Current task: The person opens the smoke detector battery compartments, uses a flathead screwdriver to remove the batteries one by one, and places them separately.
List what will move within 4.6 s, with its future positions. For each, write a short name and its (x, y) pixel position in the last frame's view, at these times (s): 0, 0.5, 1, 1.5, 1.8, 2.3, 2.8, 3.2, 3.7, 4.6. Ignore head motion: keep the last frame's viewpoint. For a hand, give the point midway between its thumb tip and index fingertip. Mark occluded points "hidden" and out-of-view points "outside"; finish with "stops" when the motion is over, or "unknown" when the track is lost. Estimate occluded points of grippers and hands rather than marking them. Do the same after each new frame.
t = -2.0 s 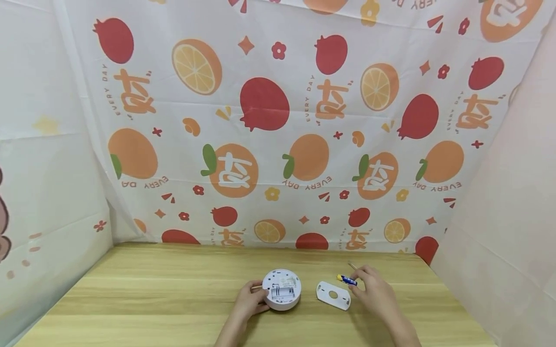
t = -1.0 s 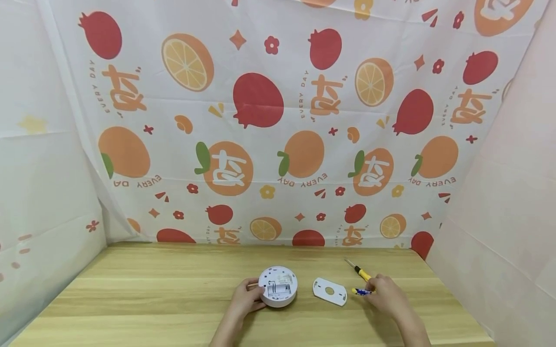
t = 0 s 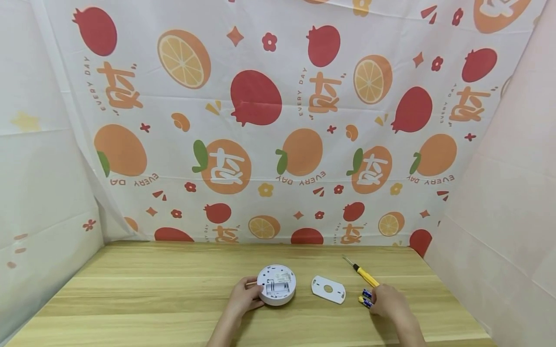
right hand: (360, 310) (358, 308) (336, 293) (316, 291) (313, 294) stops

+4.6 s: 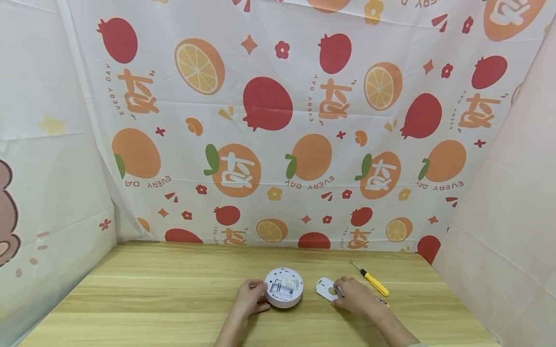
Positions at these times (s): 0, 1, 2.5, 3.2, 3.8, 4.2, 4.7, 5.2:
white oval mounting plate: (329, 290) (329, 290) (319, 274) (303, 277) (292, 281) (286, 285) stops
right hand: (319, 300) (319, 300) (307, 282) (292, 284) (281, 287) (276, 291) (273, 292) (276, 282)

